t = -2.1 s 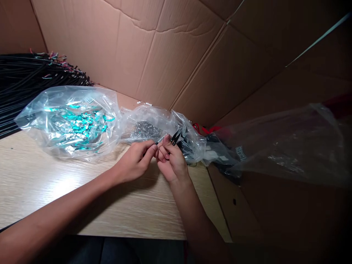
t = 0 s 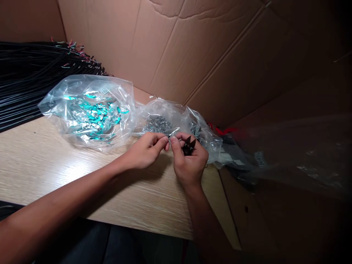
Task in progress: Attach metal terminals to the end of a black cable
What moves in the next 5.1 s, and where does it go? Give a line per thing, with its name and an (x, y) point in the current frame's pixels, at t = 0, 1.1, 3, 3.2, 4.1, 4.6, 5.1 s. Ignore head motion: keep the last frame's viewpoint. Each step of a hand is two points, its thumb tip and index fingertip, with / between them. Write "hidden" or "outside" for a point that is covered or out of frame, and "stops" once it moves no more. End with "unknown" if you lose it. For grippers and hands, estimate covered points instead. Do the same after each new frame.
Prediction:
black cable: (168, 138) (170, 137) (97, 164) (95, 165) (93, 158) (95, 158) (99, 161)
black thread snips: (188, 146) hidden hidden (197, 144) (191, 140) (189, 142) (200, 138)
left hand: (171, 139)/(167, 151) (173, 140)/(167, 152) (162, 142)/(161, 148) (162, 141)/(159, 147) (156, 144)/(163, 144) (163, 150)/(167, 151) (160, 147)/(161, 154)

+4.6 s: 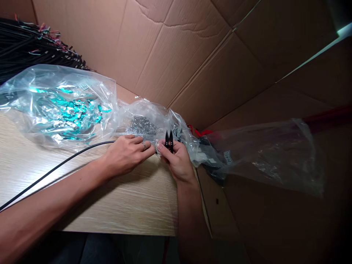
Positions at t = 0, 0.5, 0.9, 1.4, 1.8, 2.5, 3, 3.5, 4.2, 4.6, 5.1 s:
black cable: (69, 159) (73, 163) (154, 147) (155, 150) (156, 150) (155, 155) (153, 158) (154, 148) (153, 143) (152, 143) (151, 140)
black thread snips: (169, 142) (179, 138) (178, 140) (168, 143) (167, 142) (167, 146) (166, 150) (165, 140) (173, 143) (172, 143) (174, 141)
left hand: (146, 150)/(149, 150) (142, 147)/(143, 154) (155, 148)/(144, 159) (153, 151)/(144, 160) (156, 150)/(153, 154) (154, 155)/(151, 158) (153, 162)/(148, 162) (153, 148)/(150, 151) (153, 145)/(149, 149) (153, 146)/(148, 149) (150, 140)/(147, 144)
right hand: (157, 143)/(158, 148) (168, 136)/(169, 138) (166, 140)/(163, 137) (156, 146)/(156, 147) (158, 148)/(158, 148) (157, 151)/(156, 151) (156, 155)/(156, 157) (156, 145)/(156, 142) (157, 143)/(157, 141) (155, 142)/(156, 141) (162, 138)/(162, 136)

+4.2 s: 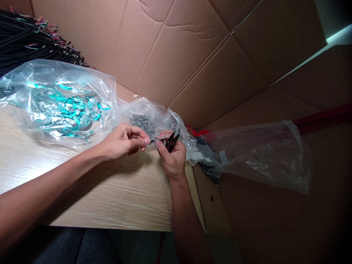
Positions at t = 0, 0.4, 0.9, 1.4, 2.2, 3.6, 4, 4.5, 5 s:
black cable: (152, 142) (151, 141) (150, 138) (72, 163) (70, 164) (66, 166) (67, 169) (149, 136) (148, 135)
black thread snips: (172, 142) (170, 141) (173, 139) (163, 144) (158, 145) (156, 144) (158, 143) stops
left hand: (152, 143)/(148, 147) (152, 143)/(147, 147) (149, 138)/(146, 142) (145, 138)/(143, 141) (143, 138)/(141, 145) (141, 139)/(141, 146) (144, 138)/(143, 142) (147, 139)/(146, 140) (144, 140)/(141, 145)
right hand: (156, 141)/(156, 140) (154, 140)/(155, 139) (161, 136)/(161, 134) (151, 138)/(152, 136) (152, 139)/(151, 139) (150, 140)/(149, 140) (151, 138)/(150, 137) stops

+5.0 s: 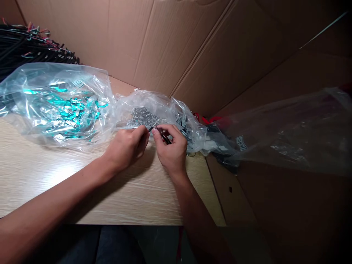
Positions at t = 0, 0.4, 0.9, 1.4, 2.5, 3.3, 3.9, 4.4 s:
black cable: (150, 129) (151, 129) (149, 128) (113, 168) (108, 168) (124, 157) stops
black thread snips: (164, 136) (165, 137) (163, 135) (165, 134) (162, 131) (165, 123) (166, 119) (167, 118)
left hand: (147, 134)/(144, 140) (150, 134)/(147, 140) (149, 132)/(145, 140) (152, 132)/(147, 142) (143, 125)/(142, 133) (154, 118)/(153, 123) (153, 118)/(155, 119) (153, 116)/(156, 120)
right hand: (155, 130)/(154, 131) (155, 130)/(155, 130) (154, 130)/(156, 128) (154, 129)/(156, 130) (158, 126)/(152, 138) (163, 120)/(164, 133) (161, 116)/(161, 123) (160, 115)/(158, 124)

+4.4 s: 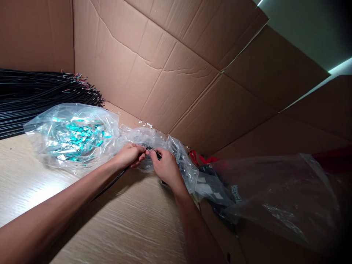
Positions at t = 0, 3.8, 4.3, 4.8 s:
black cable: (112, 184) hidden (78, 200) (81, 195)
left hand: (146, 150)/(148, 154) (170, 178)/(163, 151) (157, 193)/(158, 167) (141, 162)/(141, 152)

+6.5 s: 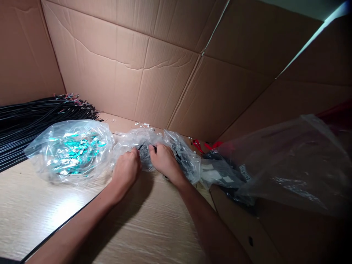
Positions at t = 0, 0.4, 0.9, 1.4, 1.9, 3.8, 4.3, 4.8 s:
black cable: (85, 205) (140, 148) (140, 147) (141, 146) (141, 145) (142, 147) (86, 207) (86, 206)

